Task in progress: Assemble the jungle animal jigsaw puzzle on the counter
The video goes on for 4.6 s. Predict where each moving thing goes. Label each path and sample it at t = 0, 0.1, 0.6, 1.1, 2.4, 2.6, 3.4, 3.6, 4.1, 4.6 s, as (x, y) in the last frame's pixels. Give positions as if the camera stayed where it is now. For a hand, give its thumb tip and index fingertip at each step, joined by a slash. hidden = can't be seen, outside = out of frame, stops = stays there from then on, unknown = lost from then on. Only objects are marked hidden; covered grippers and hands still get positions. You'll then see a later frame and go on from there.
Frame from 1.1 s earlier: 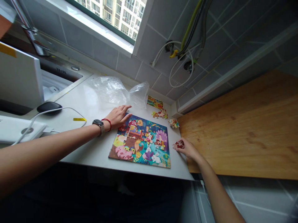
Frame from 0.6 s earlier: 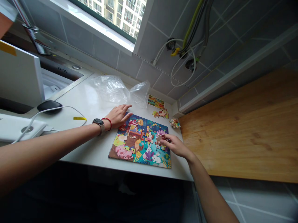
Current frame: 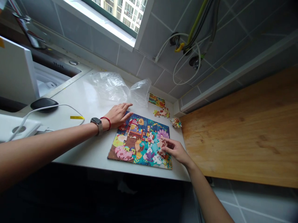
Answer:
pink and brown puzzle piece: (162, 144) (161, 140) (155, 140) stops
right hand: (161, 148)/(159, 142) (161, 143)/(159, 136) (155, 140)/(153, 135) (156, 141)/(156, 135) (175, 126)/(176, 118) (176, 128)/(174, 119) (174, 127)/(173, 117) (174, 127)/(173, 116) (175, 127)/(174, 116) (177, 127)/(175, 119)

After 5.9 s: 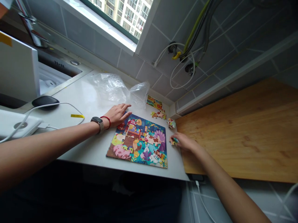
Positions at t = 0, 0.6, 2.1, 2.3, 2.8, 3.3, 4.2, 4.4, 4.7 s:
red barn puzzle piece: hidden hidden hidden hidden (177, 126) (173, 137) (170, 137) (168, 134) (158, 126)
mint green puzzle piece: hidden hidden hidden hidden (187, 135) (175, 146) (178, 148) (177, 147) (174, 147)
left hand: (131, 112)/(131, 107) (131, 113)/(130, 108) (171, 124)/(174, 123) (173, 123)/(174, 122) (182, 133)/(172, 127) (170, 141)/(172, 142) (175, 140)/(168, 136) (172, 134)/(164, 131) (162, 128)/(154, 123)
right hand: (177, 144)/(170, 139) (155, 147)/(155, 138) (165, 140)/(163, 144) (169, 139)/(166, 143) (181, 138)/(175, 137) (180, 140)/(174, 139) (177, 137)/(174, 136) stops

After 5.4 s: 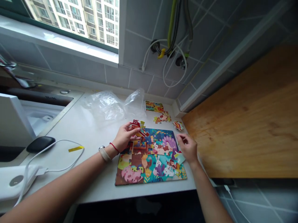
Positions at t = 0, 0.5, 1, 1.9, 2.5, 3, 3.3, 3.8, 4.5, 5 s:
red barn puzzle piece: (139, 128) (133, 121) (131, 121) (137, 128) (139, 124) (141, 126) (143, 128) (146, 131) (151, 137) (151, 137)
left hand: (142, 129)/(138, 126) (136, 120)/(133, 121) (136, 120)/(133, 122) (141, 130)/(140, 130) (137, 122)/(139, 123) (138, 123)/(143, 123) (140, 126)/(145, 125) (143, 130)/(149, 128) (141, 136)/(146, 136) (145, 145)/(149, 140)
right hand: (177, 135)/(176, 136) (144, 129)/(143, 128) (144, 134)/(143, 135) (143, 138)/(147, 139) (151, 127)/(152, 131) (149, 128)/(149, 129) (149, 128)/(150, 130) (149, 130)/(153, 134) (154, 136)/(154, 135) (153, 138)/(153, 136)

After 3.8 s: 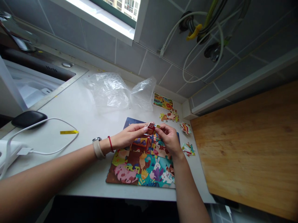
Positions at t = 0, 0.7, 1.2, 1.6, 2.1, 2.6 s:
red barn puzzle piece: (151, 129) (155, 136) stops
left hand: (150, 128)/(156, 126) (144, 133)/(150, 134) (146, 143)/(152, 138) (148, 146)/(154, 139) stops
right hand: (156, 128)/(158, 133) (159, 136)/(158, 133) (157, 138)/(157, 135) (158, 133)/(160, 132) (149, 167)/(152, 150) (161, 172)/(159, 156)

